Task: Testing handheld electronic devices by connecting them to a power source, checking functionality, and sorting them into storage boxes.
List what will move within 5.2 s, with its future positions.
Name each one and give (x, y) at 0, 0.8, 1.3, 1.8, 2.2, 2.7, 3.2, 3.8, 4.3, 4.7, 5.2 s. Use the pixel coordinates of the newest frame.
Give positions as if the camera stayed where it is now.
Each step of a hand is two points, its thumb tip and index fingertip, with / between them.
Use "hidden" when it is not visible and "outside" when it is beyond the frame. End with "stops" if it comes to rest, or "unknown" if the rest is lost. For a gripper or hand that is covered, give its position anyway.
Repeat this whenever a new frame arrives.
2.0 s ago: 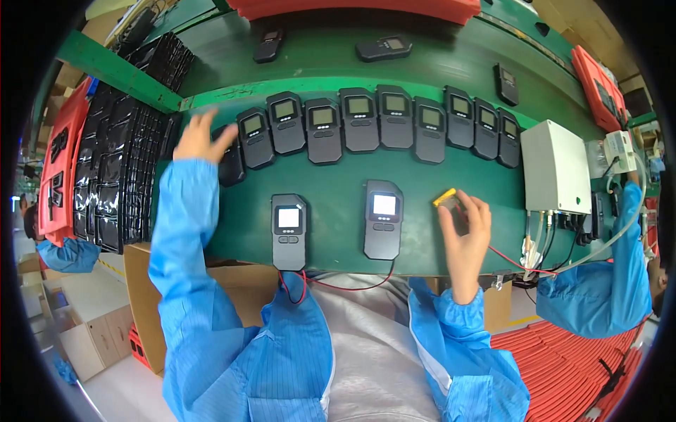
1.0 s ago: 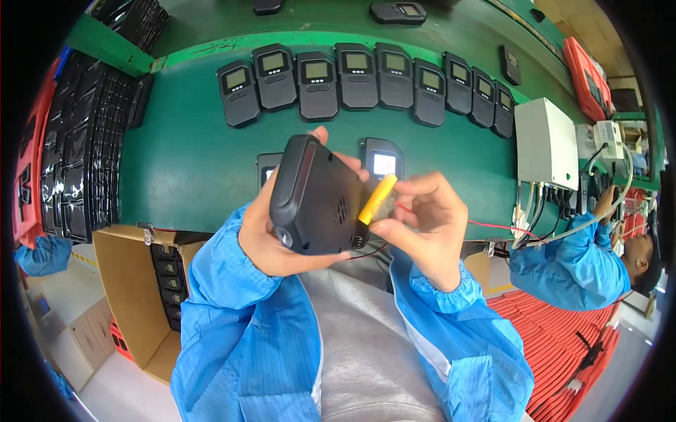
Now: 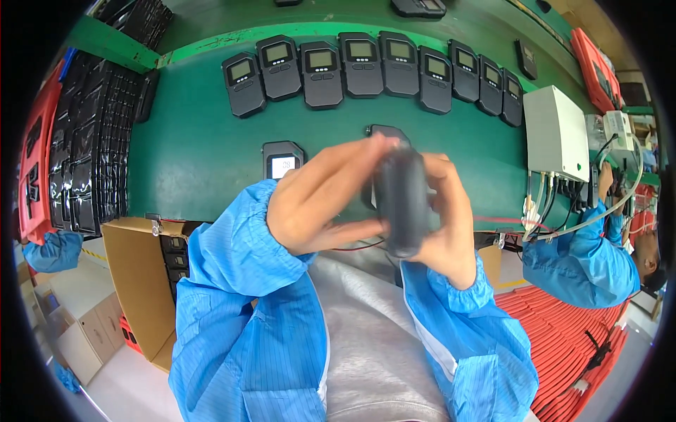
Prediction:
black handheld tester: (401, 200) (462, 115) (477, 140) (505, 177) (490, 174) stops
black handheld tester: hidden hidden hidden hidden hidden hidden hidden hidden hidden (160, 275) (209, 175)
black handheld tester: hidden hidden hidden hidden hidden hidden hidden hidden hidden (162, 270) (212, 188)
black handheld tester: hidden hidden hidden hidden hidden hidden hidden hidden hidden (165, 264) (217, 200)
left hand: (376, 226)/(387, 152) (312, 104)/(302, 48) (303, 98)/(302, 53) (158, 252)/(156, 245) (236, 266)/(232, 260) (181, 214)/(173, 218) (179, 211)/(162, 221) (179, 235)/(155, 242) (183, 248)/(165, 261) (157, 267)/(140, 268) (201, 194)/(216, 161)
right hand: (379, 217)/(396, 170) (446, 113)/(438, 109) (469, 137)/(463, 127) (508, 170)/(525, 147) (256, 252)/(213, 216) (234, 200)/(196, 183) (234, 202)/(202, 184) (231, 208)/(201, 189) (224, 213)/(194, 195) (223, 216)/(191, 198) (222, 215)/(224, 157)

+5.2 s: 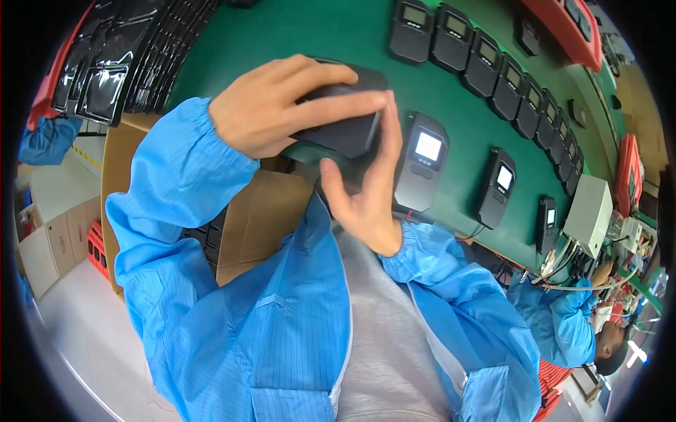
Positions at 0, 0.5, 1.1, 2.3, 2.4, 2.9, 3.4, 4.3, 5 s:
black handheld tester: (338, 108) (252, 111) (233, 118) outside outside hidden hidden hidden hidden
black handheld tester: (338, 124) (294, 89) (276, 106) (327, 1) outside stops
black handheld tester: (340, 142) (357, 63) (323, 79) (370, 13) (326, 4) stops
left hand: (297, 123)/(367, 99) (224, 128)/(249, 87) (277, 166)/(249, 98) (337, 46)/(372, 2) (330, 55)/(359, 3) (172, 201)/(170, 198) (187, 204)/(165, 209) (182, 207)/(165, 217) (177, 226)/(160, 238)
right hand: (328, 161)/(383, 101) (342, 109)/(377, 56) (296, 171)/(302, 114) (304, 167)/(300, 119) (301, 173)/(294, 127) (318, 161)/(291, 130) (328, 163)/(296, 138) (334, 163)/(303, 133) (327, 162)/(296, 136)

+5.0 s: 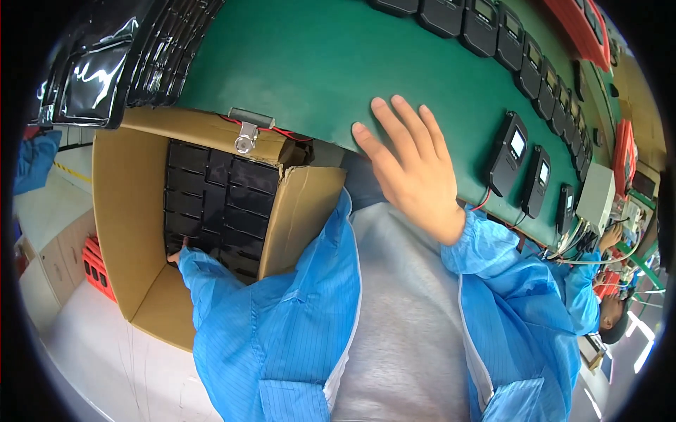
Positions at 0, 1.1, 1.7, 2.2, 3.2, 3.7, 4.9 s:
black handheld tester: hidden (341, 62) (294, 68) (292, 58) (227, 20) stops
black handheld tester: hidden (387, 111) (360, 93) (350, 81) (280, 21) stops
black handheld tester: hidden (431, 132) (427, 110) (423, 84) (333, 42) stops
black plastic tray: (217, 206) (217, 206) (217, 206) (217, 206) (217, 206) (223, 196) (195, 210)
left hand: (179, 232)/(162, 248) (362, 109)/(443, 108) (298, 144)/(293, 83) (313, 135)/(317, 87) (208, 138)/(200, 122) (199, 252)/(186, 267) (151, 272)/(130, 277)
right hand: (386, 157)/(360, 129) (419, 169)/(471, 120) (376, 187)/(364, 129) (354, 154)/(344, 99) (343, 147)/(329, 95) (364, 133)/(339, 97) (357, 141)/(337, 101)

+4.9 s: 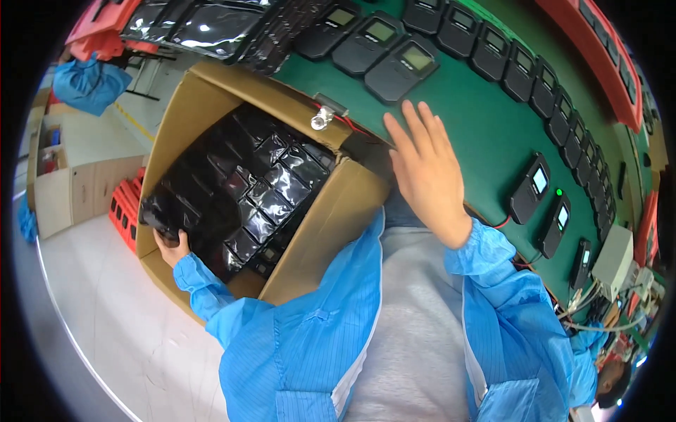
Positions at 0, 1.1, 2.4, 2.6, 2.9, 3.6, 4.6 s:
black handheld tester: hidden (477, 145) (447, 121) stops
black plastic tray: (238, 190) (257, 231) outside outside outside outside outside
left hand: (177, 229)/(155, 225) (215, 183)/(231, 142) (101, 26)/(88, 40) outside (257, 12)/(226, 0) (142, 96)/(132, 108) (156, 90)/(124, 90)
right hand: (403, 153)/(394, 114) (448, 170)/(459, 149) (411, 164)/(417, 133) (413, 165)/(417, 135) (408, 172)/(412, 142) (410, 171)/(413, 142) (415, 170)/(416, 141)

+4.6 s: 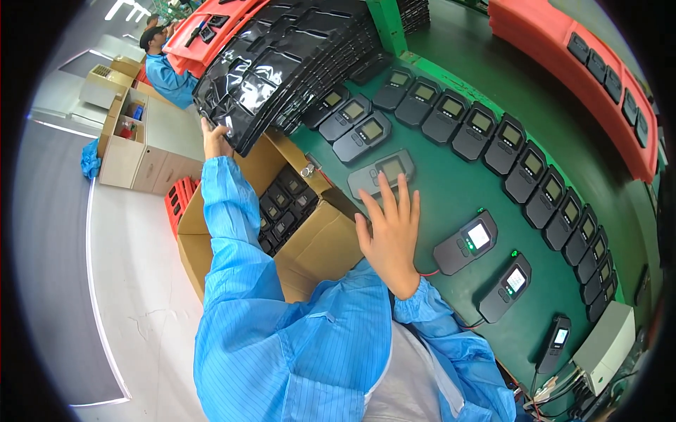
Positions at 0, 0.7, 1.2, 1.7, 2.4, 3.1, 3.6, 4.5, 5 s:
black handheld tester: (505, 288) (505, 288) (505, 288) (505, 288) (505, 288) (516, 287) (571, 238) (617, 208) (617, 208)
black handheld tester: (563, 220) (563, 220) (563, 220) (563, 220) (563, 220) (563, 220) (565, 219) (569, 218) (528, 210)
black plastic tray: (277, 63) (299, 52) (285, 50) (290, 42) (310, 39) (318, 42) stops
green dummy battery connector: hidden hidden hidden hidden hidden hidden hidden (584, 232) (520, 237)
left hand: (224, 123)/(204, 113) (235, 73)/(226, 81) (237, 75)/(209, 80) (323, 68)/(315, 47) (293, 21)/(290, 7) (504, 251)/(523, 229) (578, 203)/(581, 197) (538, 234)/(585, 210) (498, 251)/(555, 204)

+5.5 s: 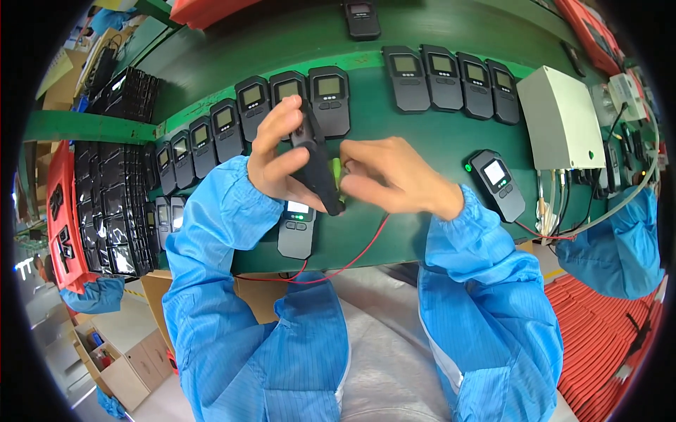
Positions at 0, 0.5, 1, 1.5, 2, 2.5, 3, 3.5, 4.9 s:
black handheld tester: (297, 224) (297, 224) (297, 224) (297, 224) (252, 186) (358, 125) (345, 36) (244, 48) (257, 51)
black handheld tester: (315, 158) (332, 141) (343, 124) (344, 133) (324, 179) (330, 183) (339, 187) stops
black handheld tester: (207, 235) (207, 235) (207, 235) (207, 235) (207, 235) hidden hidden hidden (278, 166)
yellow-green dummy battery connector: hidden hidden hidden hidden hidden hidden (367, 87) (370, 97) (320, 146)
left hand: (339, 199)/(302, 143) (344, 186)/(336, 134) (347, 170)/(367, 113) (316, 232)/(291, 172) (275, 213)/(223, 152) (332, 171)/(337, 85) (358, 77)/outside (243, 61)/(224, 37) (295, 194)/(252, 139)
right hand: (347, 197)/(358, 174) (336, 192)/(347, 161) (339, 161)/(348, 149) (350, 142)/(346, 117) (344, 185)/(334, 155) (337, 186)/(329, 160) (375, 109)/(369, 98) (398, 93)/(369, 97) (353, 165)/(324, 129)

